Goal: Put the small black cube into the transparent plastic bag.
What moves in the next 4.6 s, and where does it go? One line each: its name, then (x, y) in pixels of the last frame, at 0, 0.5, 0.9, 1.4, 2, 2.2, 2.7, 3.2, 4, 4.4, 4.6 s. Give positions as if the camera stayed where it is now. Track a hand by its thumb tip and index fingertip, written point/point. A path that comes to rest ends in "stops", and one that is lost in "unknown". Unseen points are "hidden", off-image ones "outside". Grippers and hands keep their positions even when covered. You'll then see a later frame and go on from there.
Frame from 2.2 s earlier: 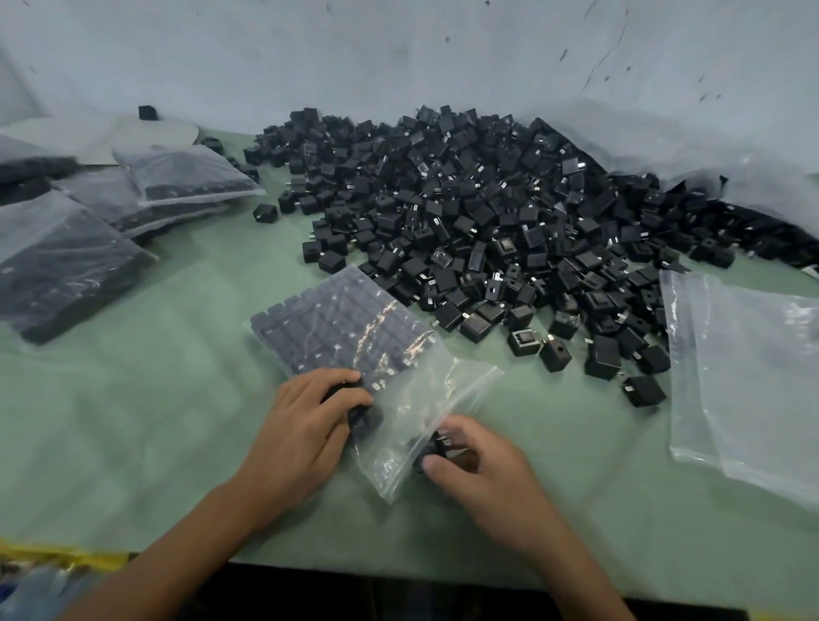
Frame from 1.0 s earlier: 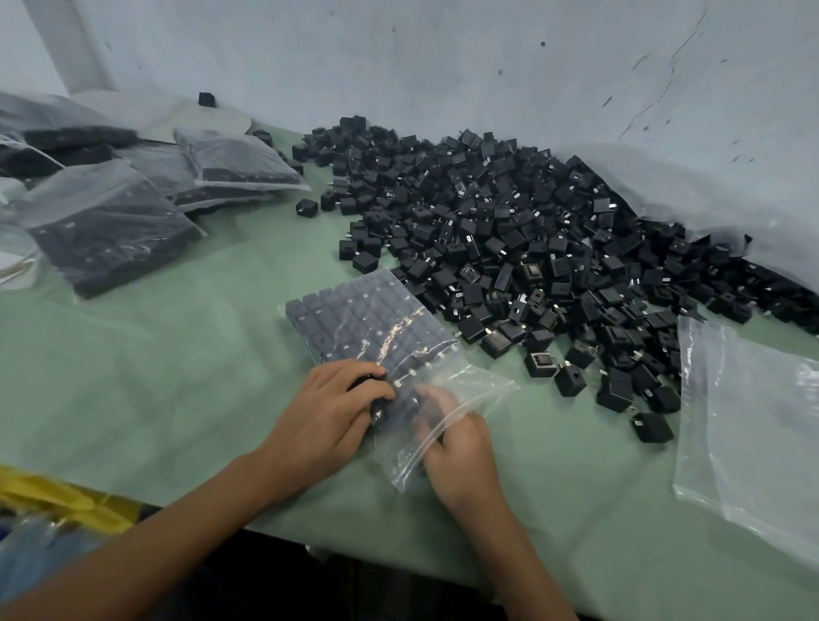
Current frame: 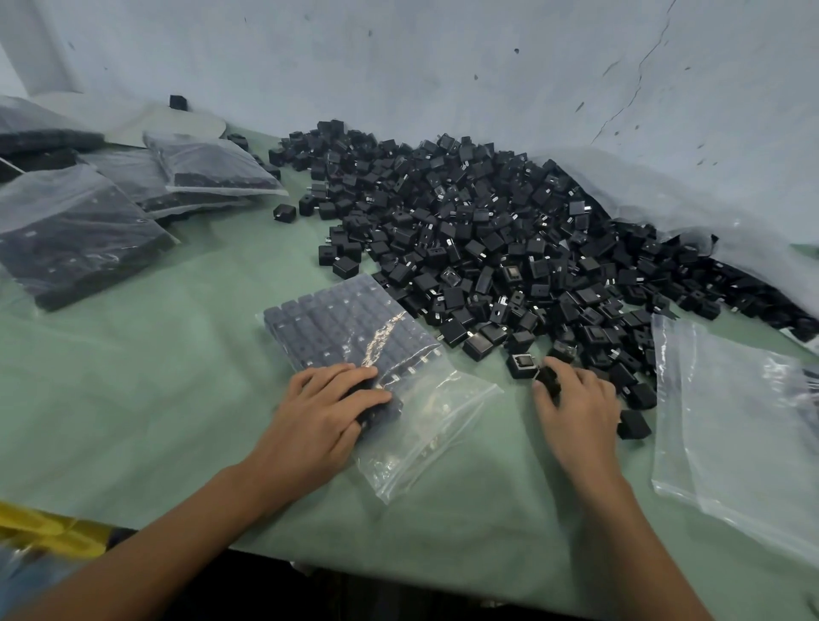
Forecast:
small black cube adapter: (549, 380) (494, 451) (432, 408) (406, 399) stops
small black cube adapter: (522, 366) (522, 366) (522, 366) (522, 366) (522, 366) (522, 366) (529, 368) (499, 422) (468, 441) (447, 419) (434, 401)
left hand: (346, 421)/(378, 401) (346, 417)/(378, 399) (345, 420)/(378, 400) (347, 418)/(379, 400) (360, 399)/(393, 385) stops
right hand: (540, 387)/(550, 364) (480, 452)/(472, 432) (425, 409)/(422, 408) (425, 408)/(419, 388) (430, 424)/(417, 397) (512, 402)/(493, 396) (533, 364)/(522, 359) (497, 425)/(480, 403) (474, 421)/(472, 434) (443, 428)/(439, 416) (436, 403)/(438, 397)

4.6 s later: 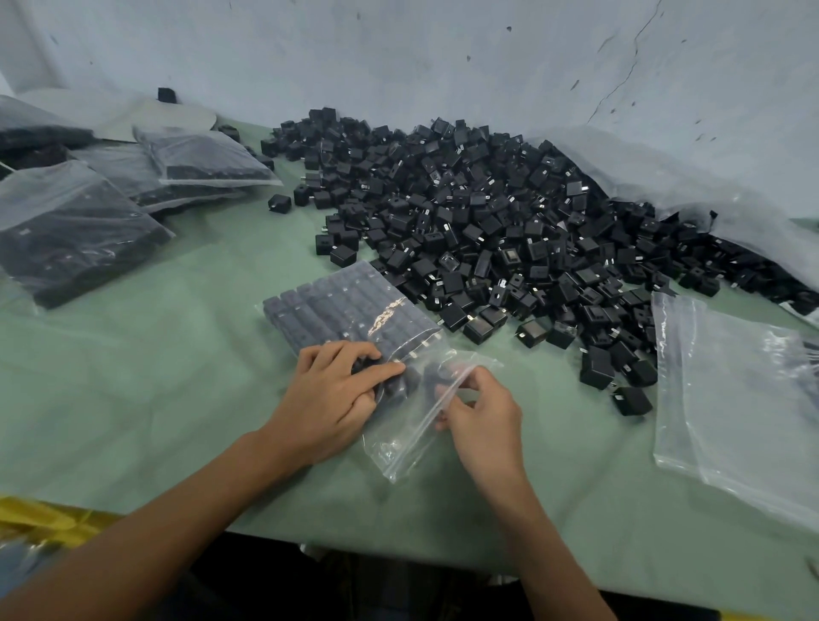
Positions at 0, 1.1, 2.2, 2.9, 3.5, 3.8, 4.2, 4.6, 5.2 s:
small black cube adapter: (531, 333) (531, 333) (470, 398) (439, 374) (442, 368) (441, 362) (442, 364) hidden hidden
left hand: (363, 384)/(394, 369) (400, 377)/(423, 362) (398, 376)/(422, 360) (398, 376)/(422, 361) (403, 373)/(423, 355) (419, 354)/(436, 333) (422, 360)/(433, 341) stops
right hand: (438, 386)/(439, 380) (512, 374)/(496, 377) (448, 400)/(458, 388) (439, 355)/(445, 359) (443, 362)/(443, 360) (447, 370)/(440, 358) (450, 381)/(437, 372) (460, 403)/(471, 360) (471, 329)/(482, 315)

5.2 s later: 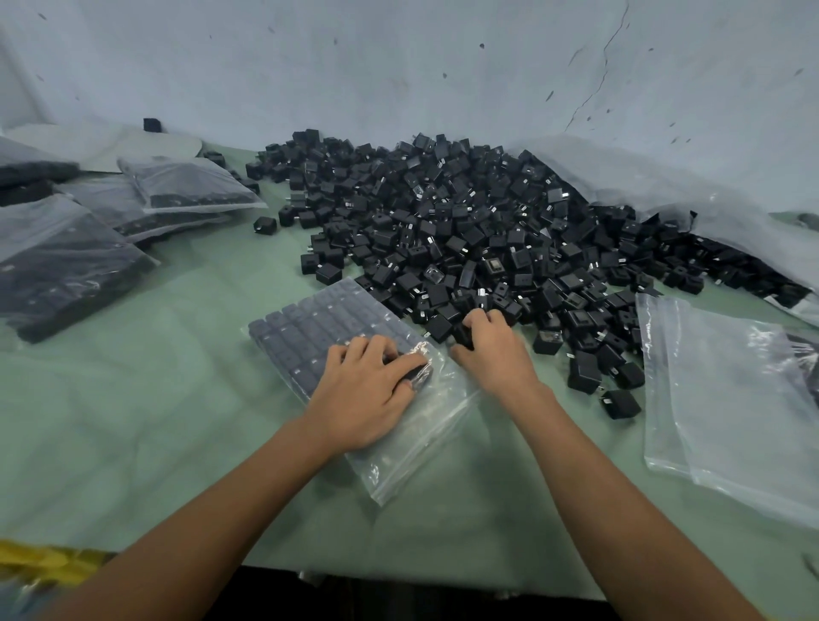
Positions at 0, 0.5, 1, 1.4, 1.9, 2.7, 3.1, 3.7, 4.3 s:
small black cube adapter: (466, 335) (478, 448) (463, 399) (463, 389) (443, 379) hidden hidden hidden hidden
small black cube adapter: (584, 373) (584, 373) (584, 373) (584, 373) (584, 373) (587, 374) (534, 402) (429, 459) (380, 458)
left hand: (411, 372)/(421, 354) (409, 373)/(421, 355) (409, 374)/(421, 353) (408, 374)/(422, 353) (406, 373)/(420, 352) (410, 380)/(409, 361) (368, 381)/(377, 368) (399, 490)/(367, 489) (363, 467)/(360, 466)
right hand: (458, 340)/(468, 326) (477, 441)/(475, 434) (446, 402)/(448, 389) (458, 397)/(452, 367) (452, 375)/(457, 378) (585, 384)/(585, 363) (510, 411)/(522, 396) (416, 469)/(413, 444) (382, 457)/(375, 440)

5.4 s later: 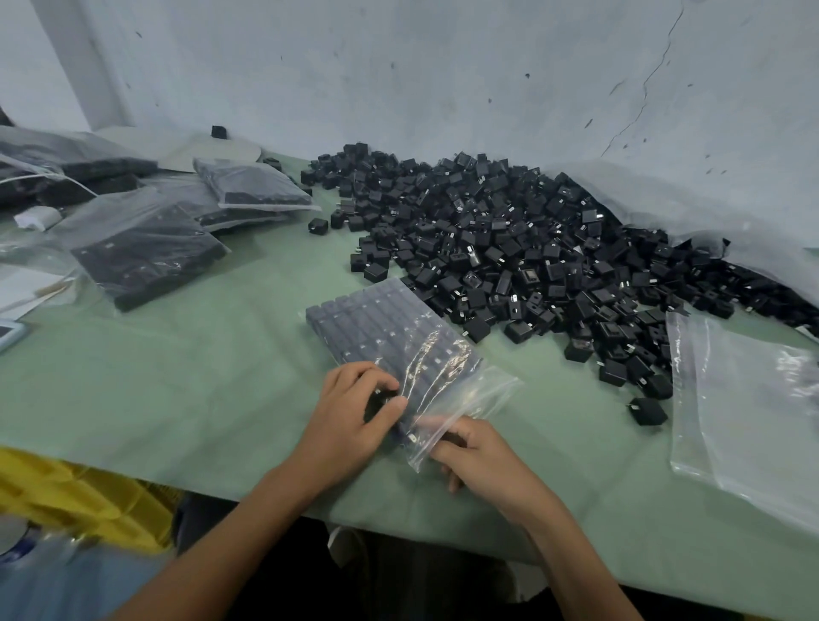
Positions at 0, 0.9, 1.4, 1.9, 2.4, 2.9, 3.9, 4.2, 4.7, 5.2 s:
small black cube adapter: (646, 411) (653, 404) (450, 432) (420, 431) (418, 430) (418, 430) (418, 430) (418, 430) (418, 430) hidden
small black cube adapter: (578, 350) (578, 350) (578, 350) (578, 350) (578, 350) (575, 349) (445, 413) (438, 413) (436, 413) hidden
left hand: (400, 401)/(397, 391) (407, 406)/(398, 384) (405, 402)/(397, 382) (405, 401)/(397, 379) (415, 400)/(395, 372) (414, 399)/(395, 371) (415, 398)/(395, 372) (414, 396)/(396, 367) (429, 390)/(405, 372) (434, 391)/(407, 367)
right hand: (427, 444)/(406, 420) (646, 407)/(649, 401) (447, 435)/(438, 421) (429, 431)/(425, 415) (476, 436)/(457, 431) (577, 353)/(573, 329) (441, 398)/(447, 401) (444, 409)/(440, 396) (448, 413)/(444, 403) (520, 335)/(514, 322)

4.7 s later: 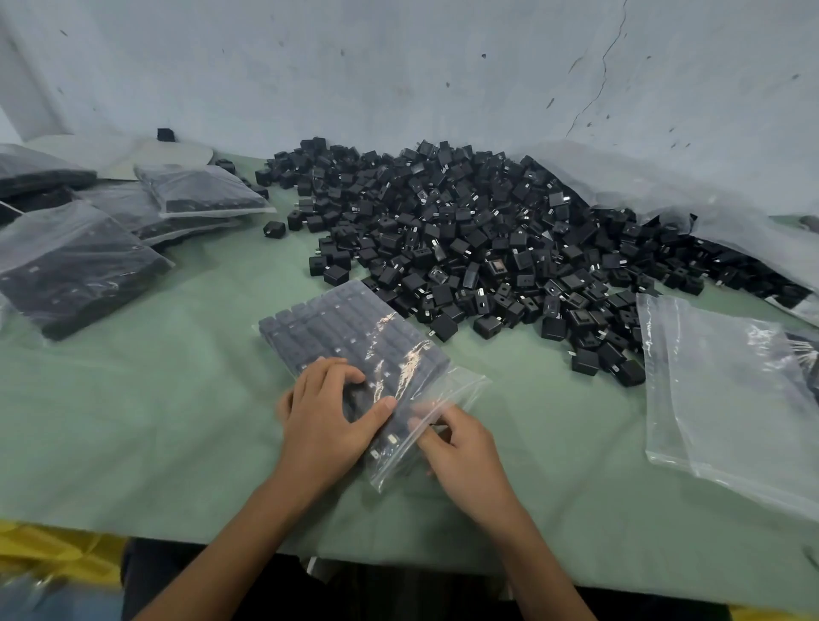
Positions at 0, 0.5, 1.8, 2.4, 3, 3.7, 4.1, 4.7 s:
small black cube adapter: (486, 325) (487, 325) (425, 410) (424, 405) hidden hidden hidden hidden
small black cube adapter: hidden hidden (499, 328) (499, 328) (499, 328) (501, 324) (478, 433) (449, 401)
left hand: (390, 401)/(365, 382) (395, 401)/(367, 377) (394, 400)/(364, 374) (398, 391)/(376, 364) (419, 385)/(378, 345) stops
right hand: (413, 422)/(409, 412) (488, 331)/(481, 317) (421, 412)/(432, 408) (429, 412)/(426, 409) (445, 418)/(462, 375) (490, 328)/(496, 319) (479, 424)/(474, 416) (445, 402)/(448, 391)

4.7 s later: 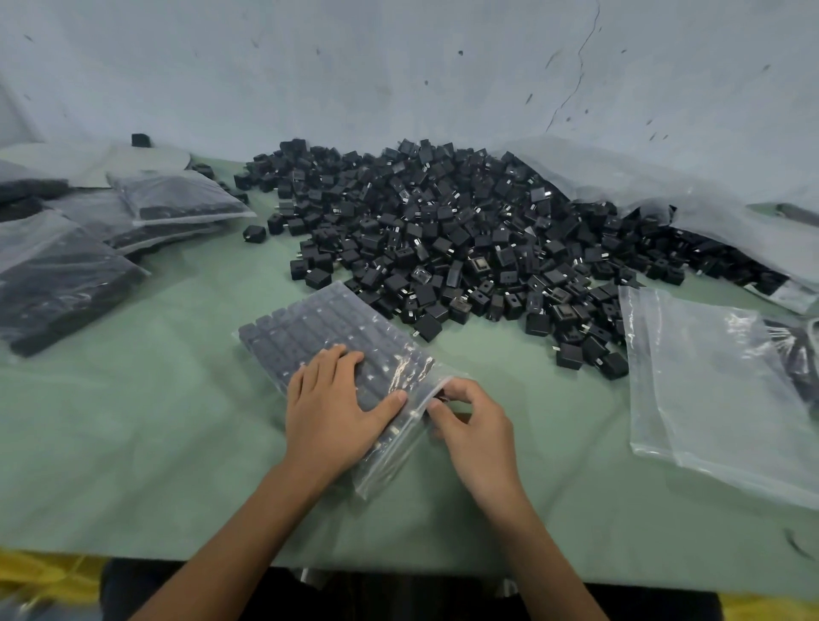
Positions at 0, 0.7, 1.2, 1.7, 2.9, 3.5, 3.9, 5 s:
small black cube adapter: (433, 402) (415, 406) hidden hidden hidden hidden hidden hidden
small black cube adapter: (568, 356) (568, 356) (567, 355) (496, 405) (431, 389) hidden hidden hidden
small black cube adapter: (592, 350) (592, 350) (592, 350) (592, 350) (592, 350) (592, 350) (590, 343) (461, 413)
left hand: (401, 388)/(358, 351) (412, 370)/(367, 344) (412, 370)/(362, 337) (411, 372)/(362, 340) (411, 372)/(362, 339) (423, 363)/(377, 326) stops
right hand: (429, 403)/(431, 392) (436, 420)/(418, 409) (548, 358)/(557, 342) (489, 398)/(492, 394) (439, 401)/(446, 394) (462, 394)/(456, 389) (581, 349)/(593, 335) (448, 437)/(458, 417)

